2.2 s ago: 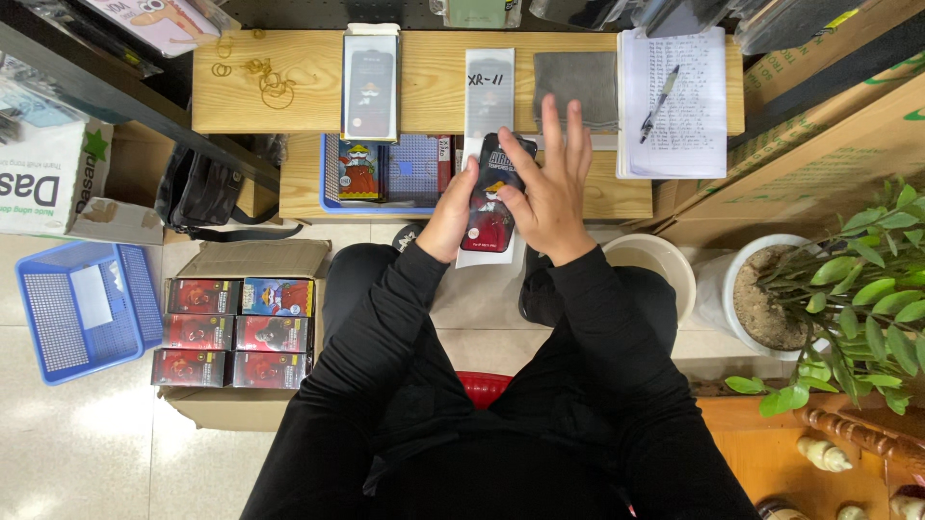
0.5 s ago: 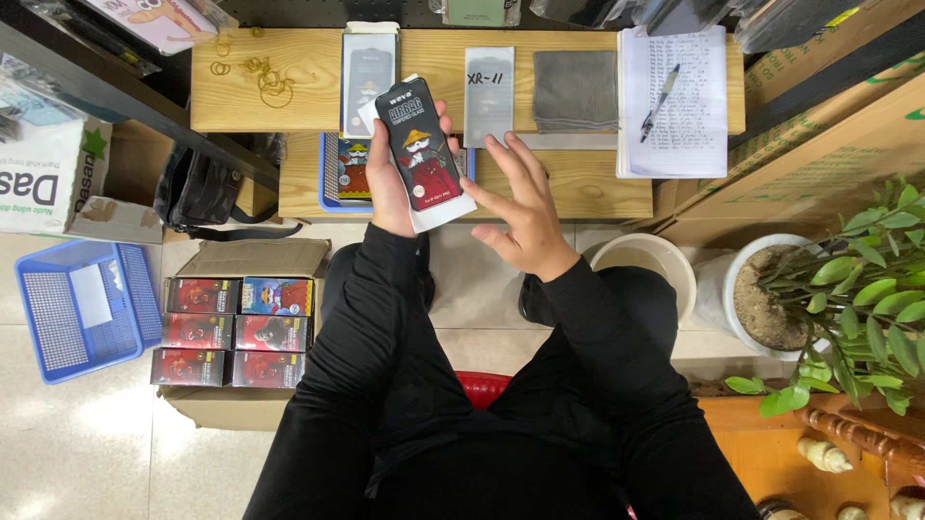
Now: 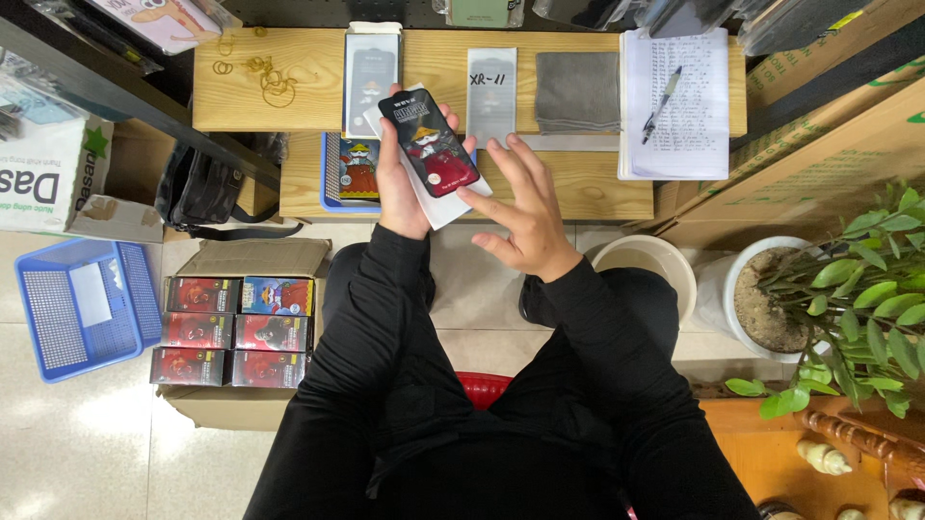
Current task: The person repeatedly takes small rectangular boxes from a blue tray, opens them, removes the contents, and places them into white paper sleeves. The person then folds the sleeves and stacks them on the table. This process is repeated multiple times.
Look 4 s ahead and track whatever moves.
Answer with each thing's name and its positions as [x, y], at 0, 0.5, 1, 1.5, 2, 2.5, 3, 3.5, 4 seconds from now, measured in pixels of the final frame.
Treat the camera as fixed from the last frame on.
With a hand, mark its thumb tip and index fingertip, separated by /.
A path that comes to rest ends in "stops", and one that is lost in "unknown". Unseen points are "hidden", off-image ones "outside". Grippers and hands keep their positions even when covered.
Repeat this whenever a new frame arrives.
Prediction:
black and red printed screen protector: [428, 143] [439, 147] [439, 149] [480, 176] [509, 190] [526, 187] [534, 190] [534, 189] [526, 163]
plain white paper sleeve: [431, 168] [440, 169] [431, 172] [466, 184] [495, 181] [485, 182] [468, 182] [478, 183] [504, 175]
left hand: [385, 126]/[400, 96] [396, 128]/[429, 104] [403, 123]/[439, 111] [470, 151]/[484, 109] [536, 204]/[516, 127] [502, 173]/[498, 122] [478, 156]/[473, 119] [495, 174]/[486, 125] [528, 193]/[511, 136]
right hand: [479, 247]/[459, 196] [474, 251]/[455, 202] [481, 265]/[456, 213] [500, 229]/[476, 185] [524, 182]/[523, 136] [559, 157]/[537, 128] [576, 159]/[522, 137] [578, 154]/[528, 131] [532, 172]/[545, 130]

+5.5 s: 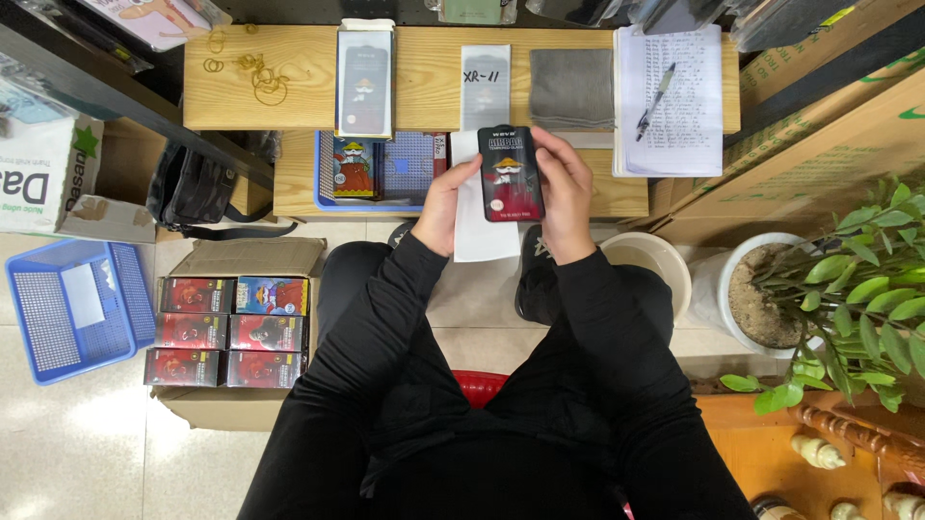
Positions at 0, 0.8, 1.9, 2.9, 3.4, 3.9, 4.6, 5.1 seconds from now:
black and red printed screen protector: [509, 173] [529, 191] [592, 170] [559, 185] [553, 182] [527, 196] [505, 196] [478, 158]
plain white paper sleeve: [481, 199] [490, 210] [497, 221] [504, 255] [504, 247] [510, 239] [505, 194] [474, 153]
left hand: [486, 161]/[505, 165] [517, 176]/[517, 179] [521, 223]/[510, 231] [542, 244]/[533, 248] [537, 235]/[527, 239] [535, 211]/[533, 213] [519, 187]/[511, 175] [463, 146]/[456, 131]
right hand: [540, 160]/[536, 137] [573, 147]/[562, 146] [667, 118]/[618, 109] [626, 124]/[570, 127] [619, 128]/[567, 132] [579, 134]/[533, 144] [518, 173]/[528, 143] [504, 194]/[510, 191]

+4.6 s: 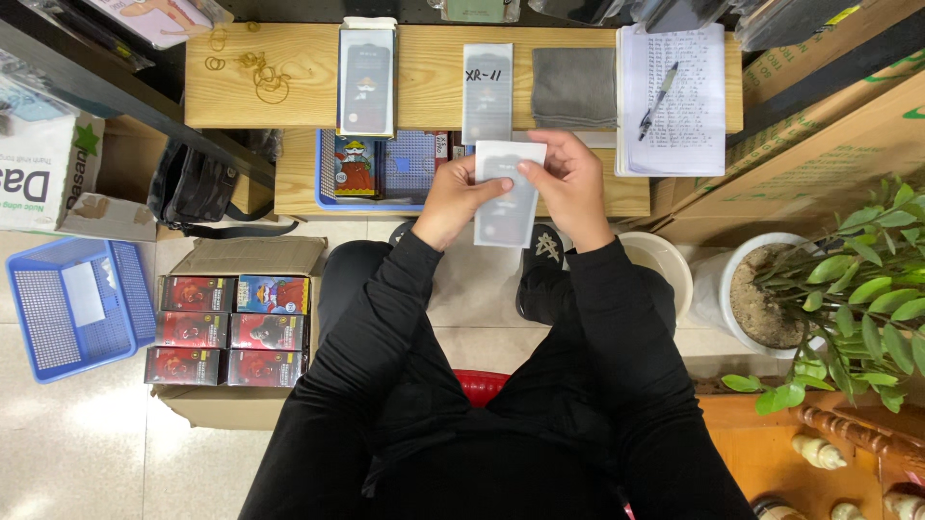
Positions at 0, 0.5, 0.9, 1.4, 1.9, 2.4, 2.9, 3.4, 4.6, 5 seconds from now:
black and red printed screen protector: [507, 195] [480, 157] [499, 156] [507, 159] [503, 151] [494, 143] [513, 143] [511, 156] [503, 148] [490, 129]
plain white paper sleeve: [507, 194] [476, 152] [498, 154] [507, 157] [498, 149] [486, 143] [507, 140] [510, 155] [497, 146] [485, 123]
left hand: [521, 186]/[513, 174] [465, 145]/[458, 130] [486, 161]/[469, 144] [497, 168]/[474, 161] [466, 150]/[469, 144] [455, 145]/[454, 126] [445, 144]/[456, 140] [503, 168]/[478, 144] [470, 147]/[468, 143] [469, 147]/[467, 140]
right hand: [521, 172]/[530, 142] [506, 193]/[512, 191] [527, 157]/[537, 150] [508, 170]/[550, 163] [532, 159]/[541, 148] [515, 179]/[563, 114] [537, 164]/[548, 154] [507, 172]/[546, 161] [531, 157]/[537, 157] [528, 156]/[537, 145]

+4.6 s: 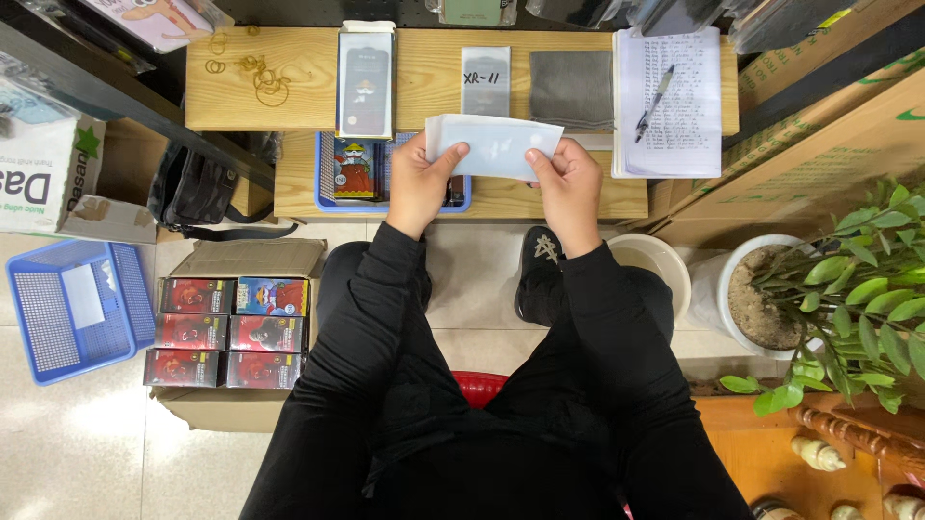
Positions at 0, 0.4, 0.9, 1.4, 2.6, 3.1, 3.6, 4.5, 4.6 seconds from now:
black and red printed screen protector: [499, 149] [485, 130] [490, 139] [482, 154] [364, 84] [365, 100] stops
plain white paper sleeve: [493, 147] [481, 124] [488, 135] [482, 148] [364, 80] [365, 96] stops
white sleeve marked XR-11: [486, 84] [486, 84] [486, 84] [486, 84] [486, 84] [486, 84] [497, 89] [475, 144] [449, 170]
black and red printed screen protector: hidden hidden hidden hidden hidden hidden [485, 101] [464, 134] [440, 152]
left hand: [466, 148]/[464, 145] [465, 148]/[464, 141] [476, 149]/[460, 123] [462, 144]/[464, 139] [385, 96]/[354, 77] [418, 98]/[403, 83] [475, 138]/[465, 147] [454, 181]/[451, 178] [420, 205]/[419, 199]
right hand: [527, 158]/[533, 158] [524, 157]/[533, 146] [488, 189]/[490, 161] [514, 166]/[508, 169] [498, 179]/[493, 182] [536, 155]/[530, 154] [546, 154]/[539, 154] [558, 196]/[558, 186] [646, 231]/[649, 230]

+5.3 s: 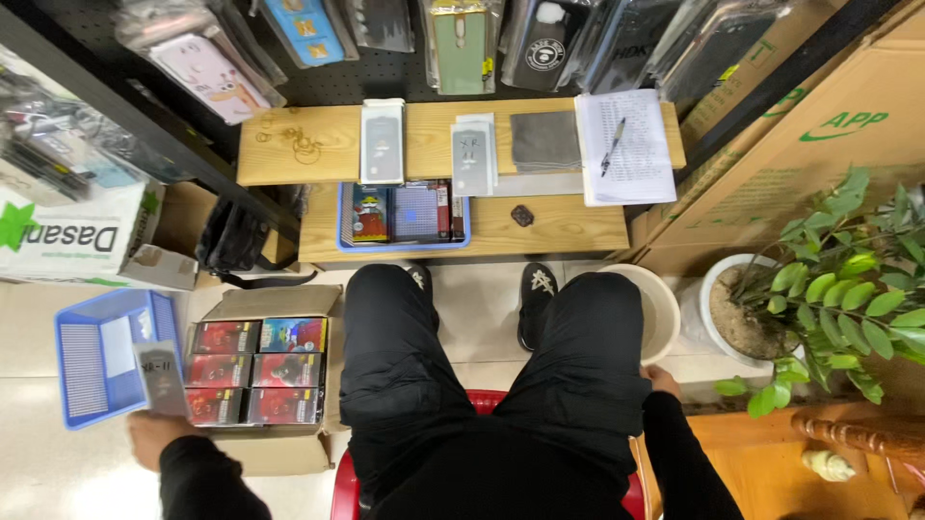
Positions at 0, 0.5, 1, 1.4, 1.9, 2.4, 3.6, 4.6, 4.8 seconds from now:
white sleeve marked XR-11: [162, 381] [230, 280] [401, 208] [448, 225] [491, 265] [464, 262] [435, 216] [453, 226] [475, 244]
black and red printed screen protector: [162, 384] [236, 278] [406, 201] [459, 208] [500, 249] [473, 243] [453, 221] [471, 230] [491, 245]
left hand: [164, 422]/[146, 426] [255, 330]/[240, 327] [378, 245]/[377, 241] [428, 254]/[429, 247] [397, 228]/[381, 228] [391, 232]/[382, 236] [430, 197]/[468, 214] [450, 215]/[495, 227] [472, 233]/[518, 248]
right hand: [636, 369]/[636, 380] [621, 287]/[631, 279] [568, 232]/[576, 233] [556, 227]/[563, 229] [486, 269]/[491, 263] [460, 271]/[460, 271] [444, 276]/[448, 274] [507, 213]/[497, 201] [529, 216]/[494, 191]

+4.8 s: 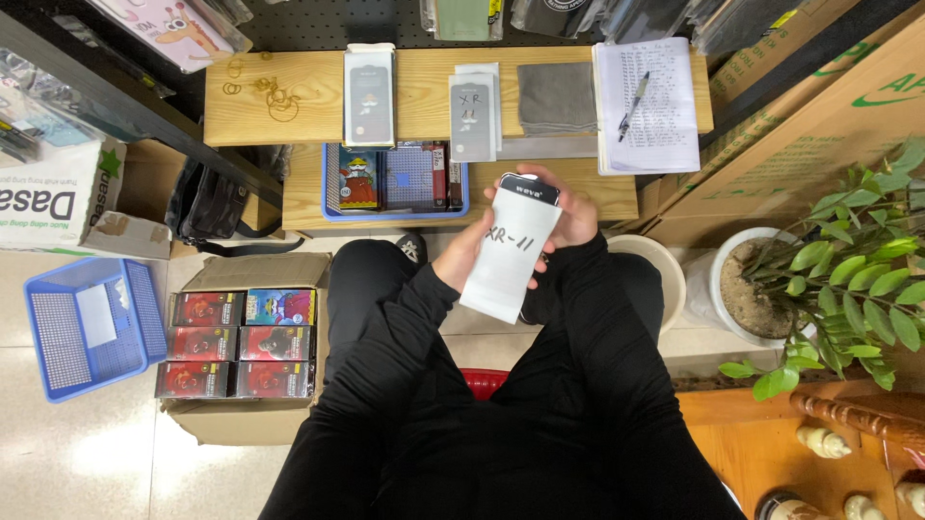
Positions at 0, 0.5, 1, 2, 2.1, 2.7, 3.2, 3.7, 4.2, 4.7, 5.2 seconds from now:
white sleeve marked XR-11: [509, 254] [518, 274] [501, 258] [482, 230] [479, 227] [434, 202] [489, 230] [455, 213] [479, 225] [487, 239] [457, 217]
black and red printed screen protector: [516, 233] [558, 194] [530, 201] [484, 220] [482, 219] [439, 193] [492, 225] [459, 201] [482, 218] [498, 233] [462, 204]
left hand: [494, 217]/[547, 236] [511, 233]/[565, 260] [490, 210]/[542, 224] [460, 202]/[489, 202] [457, 202]/[484, 201] [408, 178]/[456, 170] [470, 208]/[496, 210] [430, 185]/[472, 178] [451, 182]/[484, 198] [483, 216]/[515, 219] [428, 169]/[481, 175]
right hand: [563, 200]/[522, 168] [620, 164]/[582, 133] [585, 163]/[553, 141] [517, 215]/[497, 165] [513, 223]/[484, 173] [460, 298]/[428, 262] [519, 236]/[490, 195] [469, 304]/[441, 259] [483, 265]/[455, 228] [522, 225]/[518, 169] [463, 290]/[433, 250]

